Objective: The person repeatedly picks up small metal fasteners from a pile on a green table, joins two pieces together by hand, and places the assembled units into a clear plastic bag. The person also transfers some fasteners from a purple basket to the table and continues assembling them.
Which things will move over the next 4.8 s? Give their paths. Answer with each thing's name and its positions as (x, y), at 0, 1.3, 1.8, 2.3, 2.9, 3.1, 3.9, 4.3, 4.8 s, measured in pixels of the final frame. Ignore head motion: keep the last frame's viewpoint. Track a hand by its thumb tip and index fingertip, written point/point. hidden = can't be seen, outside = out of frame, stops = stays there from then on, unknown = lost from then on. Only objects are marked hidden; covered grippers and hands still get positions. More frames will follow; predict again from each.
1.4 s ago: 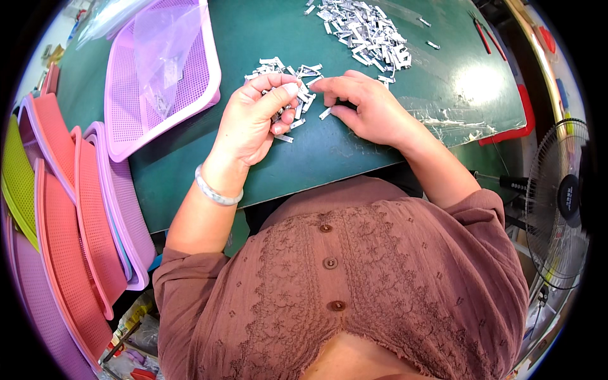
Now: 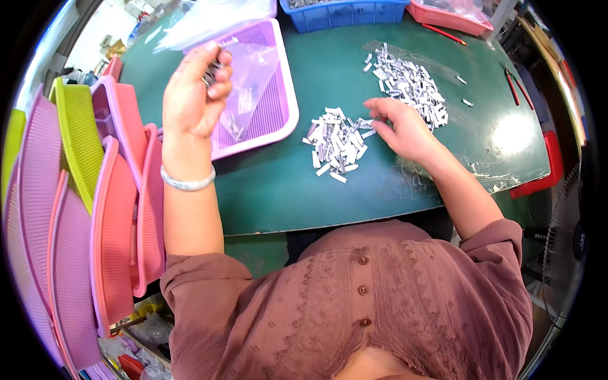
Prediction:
clear plastic bag: (246, 87) (207, 99) (203, 108) (208, 105) (206, 100) stops
handful of metal fasteners: (211, 73) (190, 74) (194, 103) (225, 131) stops
left hand: (215, 44)/(222, 46) (206, 67)/(202, 71) (192, 85)/(197, 84) (176, 66)/(186, 67) (343, 158)/(344, 132) (345, 165)/(345, 137) (367, 128)/(371, 124) (346, 118)/(351, 116) (360, 130)/(365, 129)

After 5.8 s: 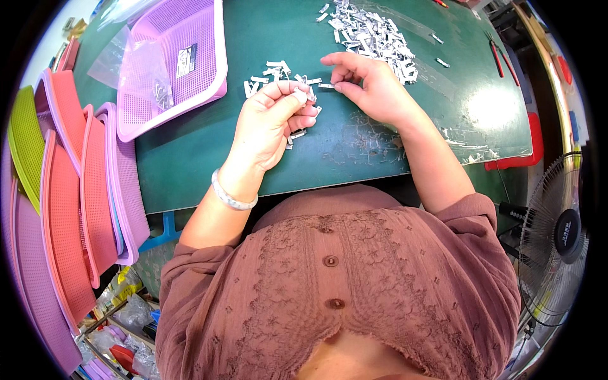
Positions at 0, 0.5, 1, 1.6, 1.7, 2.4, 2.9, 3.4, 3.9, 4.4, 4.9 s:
small metal fastener: (326, 85) (327, 83) (330, 91) (313, 96) (312, 96) (313, 94) (316, 93) (315, 94) (316, 92) (389, 62) (450, 74)
left hand: (300, 92)/(307, 89) (301, 92)/(307, 88) (307, 98)/(311, 93) (309, 98)/(310, 89) (306, 99)/(310, 90) (300, 99)/(311, 90) (304, 101)/(314, 91) (304, 104)/(313, 95) (306, 107)/(312, 95) (296, 117)/(305, 98) (301, 121)/(313, 105)
right hand: (342, 85)/(325, 63) (341, 85)/(327, 64) (341, 88)/(333, 85) (325, 98)/(318, 94) (324, 97)/(319, 95) (328, 95)/(322, 91) (329, 94)/(325, 88) (330, 96)/(324, 89) (330, 92)/(323, 85) (396, 69)/(392, 65) (457, 69)/(458, 61)

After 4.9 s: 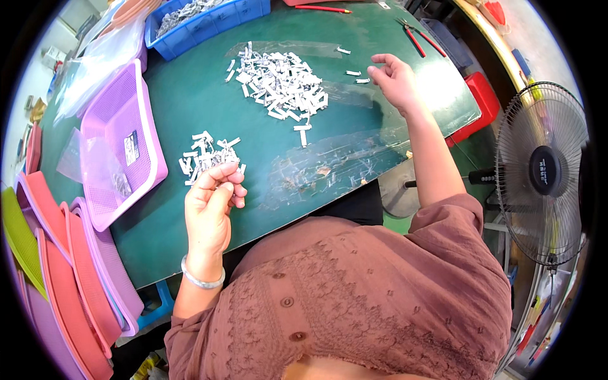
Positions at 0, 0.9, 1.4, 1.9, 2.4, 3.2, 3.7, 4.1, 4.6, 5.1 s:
small metal fastener: hidden (243, 158) (248, 166) (247, 172) (226, 192) hidden hidden hidden hidden hidden
small metal fastener: (234, 142) (234, 142) (234, 142) (234, 142) (235, 141) (238, 168) (249, 159) (249, 163) (239, 174) hidden
left hand: (229, 183)/(235, 166) (246, 171)/(248, 172) (247, 178)/(245, 173) (235, 177)/(238, 174) (215, 185)/(223, 178) (225, 175)/(233, 165) (222, 178)/(232, 164) (220, 178)/(231, 168) (230, 178)/(236, 174) (221, 184)/(230, 181)
right hand: (370, 72)/(369, 63) (255, 149)/(240, 120) (257, 160)/(244, 137) (256, 159)/(245, 141) (247, 134)/(228, 119) (247, 155)/(233, 132) (261, 147)/(250, 123) (260, 149)/(251, 127) (250, 162)/(241, 141) (246, 130)/(222, 118)

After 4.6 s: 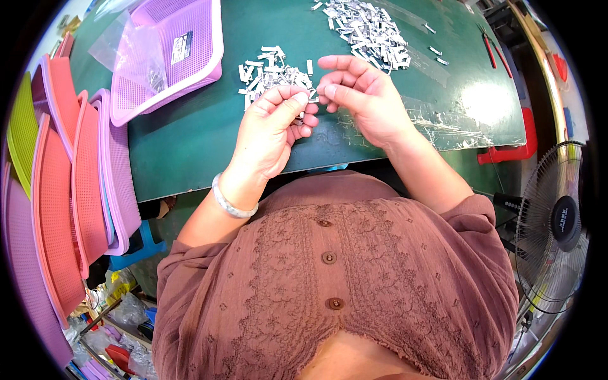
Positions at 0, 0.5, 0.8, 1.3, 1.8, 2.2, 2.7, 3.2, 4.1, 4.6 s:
small metal fastener: (310, 66) (310, 66) (313, 71) (321, 82) (310, 98) hidden hidden hidden hidden hidden
small metal fastener: hidden hidden hidden hidden hidden hidden (306, 76) (305, 75) (299, 89) (301, 96)
handful of metal fasteners: (298, 118) (291, 119) (287, 121) (283, 121) (296, 123) (283, 122) (287, 118) (284, 123) (289, 115) (290, 118)
left hand: (300, 95)/(306, 94) (286, 99)/(298, 99) (288, 97)/(298, 96) (290, 97)/(294, 91) (303, 97)/(305, 95) (288, 93)/(291, 95) (284, 99)/(292, 95) (284, 99)/(292, 97) (286, 90)/(297, 81) (285, 94)/(295, 88)
right hand: (328, 86)/(321, 63) (323, 59)/(302, 38) (320, 61)/(301, 34) (333, 76)/(311, 52) (316, 88)/(305, 62) (317, 85)/(305, 54) (320, 82)/(309, 52) (317, 78)/(306, 49) (314, 95)/(307, 52) (311, 101)/(305, 53)

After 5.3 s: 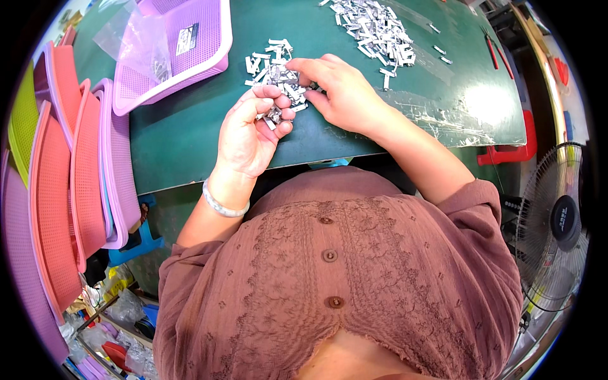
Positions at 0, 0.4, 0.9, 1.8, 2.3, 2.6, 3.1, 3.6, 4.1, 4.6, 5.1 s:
handful of metal fasteners: (272, 116) (274, 121) (273, 122) (271, 128) (271, 127) (265, 123) (270, 123) (266, 122) (248, 124) (265, 132) (250, 120)
left hand: (265, 95)/(274, 92) (276, 97)/(284, 92) (272, 99)/(280, 96) (275, 100)/(278, 96) (270, 99)/(279, 96) (260, 105)/(270, 100) (269, 97)/(275, 93) (261, 98)/(267, 97) (241, 102)/(253, 96) (268, 103)/(276, 103) (236, 103)/(247, 98)
right hand: (312, 89)/(294, 67) (319, 88)/(309, 61) (310, 91)/(299, 65) (308, 91)/(286, 66) (308, 84)/(292, 55) (302, 82)/(286, 59) (299, 84)/(289, 55) (299, 92)/(285, 62) (301, 105)/(274, 83) (303, 100)/(283, 63) (294, 112)/(273, 83)

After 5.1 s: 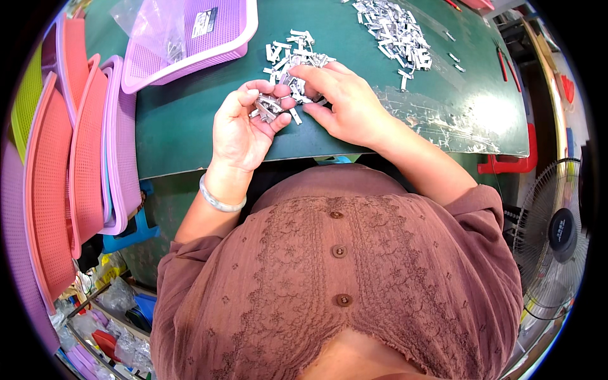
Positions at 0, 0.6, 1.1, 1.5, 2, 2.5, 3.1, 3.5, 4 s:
small metal fastener: (295, 116) (295, 116) (295, 116) (295, 109) (287, 95) hidden hidden hidden hidden
handful of metal fasteners: (267, 107) (272, 117) (256, 109) (265, 122) (276, 124) (266, 115) (283, 123) (283, 126) (276, 124)
left hand: (253, 89)/(266, 85) (273, 90)/(281, 86) (246, 88)/(256, 85) (272, 95)/(277, 89) (286, 96)/(292, 95) (263, 90)/(272, 91) (291, 95)/(295, 94) (290, 98)/(294, 98) (282, 96)/(288, 94)
right hand: (311, 104)/(294, 72) (311, 93)/(303, 55) (304, 122)/(289, 87) (313, 106)/(301, 72) (323, 95)/(310, 66) (321, 103)/(300, 79) (321, 101)/(307, 62) (330, 100)/(313, 73) (329, 98)/(314, 69)

